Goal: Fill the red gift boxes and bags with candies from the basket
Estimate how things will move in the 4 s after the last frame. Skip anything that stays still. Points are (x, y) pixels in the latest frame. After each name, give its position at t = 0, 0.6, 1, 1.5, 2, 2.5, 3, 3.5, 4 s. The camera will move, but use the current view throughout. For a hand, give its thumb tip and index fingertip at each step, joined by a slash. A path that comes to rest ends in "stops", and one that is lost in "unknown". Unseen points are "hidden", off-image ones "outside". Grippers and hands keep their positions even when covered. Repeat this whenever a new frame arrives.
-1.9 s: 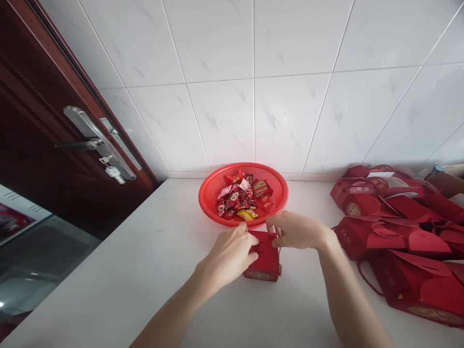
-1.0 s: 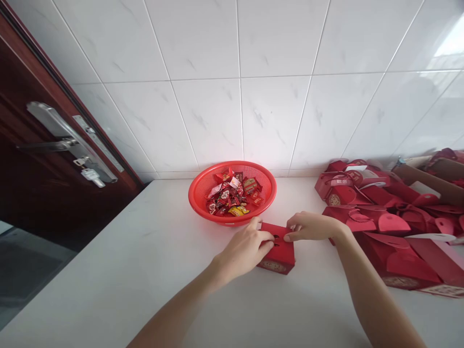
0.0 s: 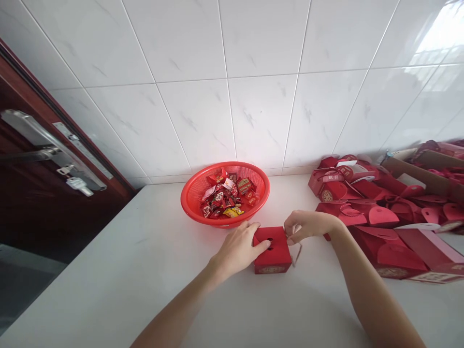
red gift box with tan cord handles: (273, 250) (273, 252) (272, 252) (271, 251) (270, 251) (270, 251) (271, 251) (269, 241) (274, 246)
left hand: (269, 240)/(262, 235) (267, 239)/(260, 241) (264, 241)/(260, 242) (260, 239)/(257, 242) (260, 238)/(257, 237) (260, 239)/(257, 238) (261, 237)/(257, 225) (258, 232)/(265, 210) (272, 244)/(277, 207)
right hand: (286, 248)/(293, 243) (283, 249)/(273, 237) (283, 250)/(271, 243) (284, 256)/(279, 250) (286, 255)/(277, 250) (284, 257)/(278, 252) (284, 250)/(276, 246) (279, 225)/(270, 210) (269, 226)/(262, 213)

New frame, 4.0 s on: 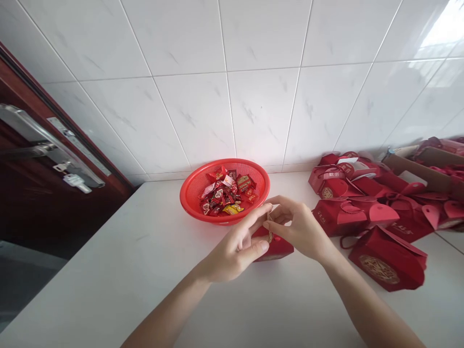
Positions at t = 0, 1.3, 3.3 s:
left hand: (272, 242)/(276, 204) (272, 239)/(276, 228) outside

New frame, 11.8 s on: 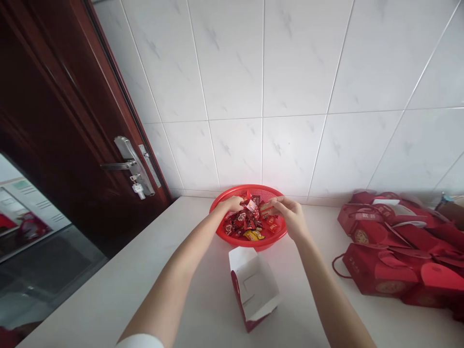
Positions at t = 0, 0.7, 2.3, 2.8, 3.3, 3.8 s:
bunch of wrapped candies: hidden hidden (282, 200) (280, 199) (270, 203) (273, 202)
left hand: (248, 208)/(245, 207) (259, 200)/(256, 193) (248, 225)/(250, 223) (253, 217)/(253, 212) (263, 196)/(263, 197) (231, 223)/(236, 225)

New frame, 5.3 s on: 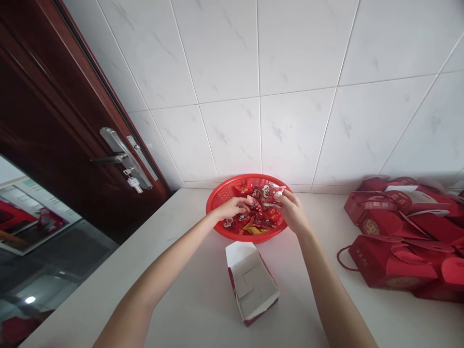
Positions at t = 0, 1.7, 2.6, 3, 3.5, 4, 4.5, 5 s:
bunch of wrapped candies: (276, 193) (281, 189) (281, 189) (282, 189) (277, 189) (276, 190) (283, 186) (282, 186)
right hand: (274, 193)/(270, 191) (282, 187)/(280, 187) (282, 187)/(279, 186) (281, 188)/(279, 187) (279, 190)/(275, 184) (280, 194)/(274, 187) (291, 186)/(288, 186) (289, 186)/(286, 185)

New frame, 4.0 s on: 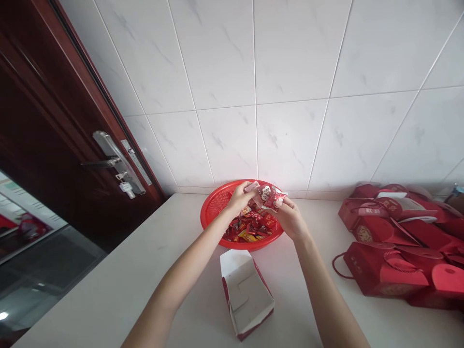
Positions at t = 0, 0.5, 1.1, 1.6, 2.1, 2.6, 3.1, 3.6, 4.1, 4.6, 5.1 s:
bunch of wrapped candies: (271, 197) (278, 192) (278, 193) (276, 193) (276, 194) (276, 193) (281, 192) (276, 202) (264, 214) stops
small red candy packet: hidden hidden hidden hidden hidden (246, 207) (235, 213) (244, 244) (247, 311) stops
left hand: (264, 187)/(257, 191) (267, 199)/(266, 202) (266, 232)/(269, 230) (249, 218)/(256, 219) (270, 227)/(268, 224) (249, 214)/(241, 216) (240, 219)/(234, 218) (246, 245)/(250, 236) (246, 255)/(251, 250) (238, 224)/(243, 220) (235, 223)/(240, 220)
right hand: (275, 201)/(270, 193) (286, 193)/(284, 193) (285, 193)/(282, 191) (284, 193)/(280, 191) (284, 194)/(279, 190) (284, 194)/(280, 189) (291, 191)/(287, 182) (288, 200)/(281, 199) (273, 214)/(265, 209) (280, 216)/(270, 213) (284, 204)/(270, 201)

